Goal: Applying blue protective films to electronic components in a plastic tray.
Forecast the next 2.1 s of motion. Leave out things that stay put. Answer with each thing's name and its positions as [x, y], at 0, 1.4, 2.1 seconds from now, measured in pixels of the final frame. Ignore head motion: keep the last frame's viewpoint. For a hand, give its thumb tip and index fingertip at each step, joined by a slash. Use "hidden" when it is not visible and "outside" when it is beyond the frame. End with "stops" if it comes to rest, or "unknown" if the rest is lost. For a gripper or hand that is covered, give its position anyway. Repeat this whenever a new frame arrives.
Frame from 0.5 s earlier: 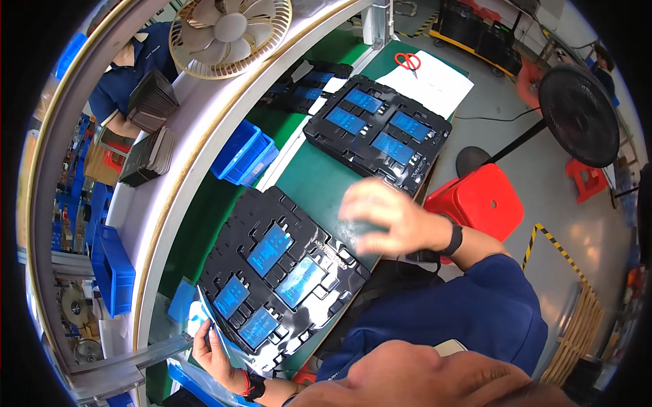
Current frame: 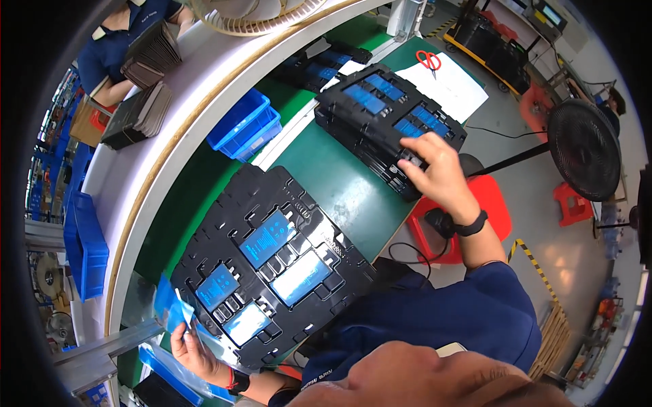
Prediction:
clear backing sheet with blue film: [179, 311] [160, 332] [162, 334]
left hand: [184, 338]/[179, 326] [173, 350]/[165, 341] [176, 352]/[169, 343]
right hand: [406, 164]/[407, 144] [399, 183]/[400, 162] [409, 164]/[407, 149]

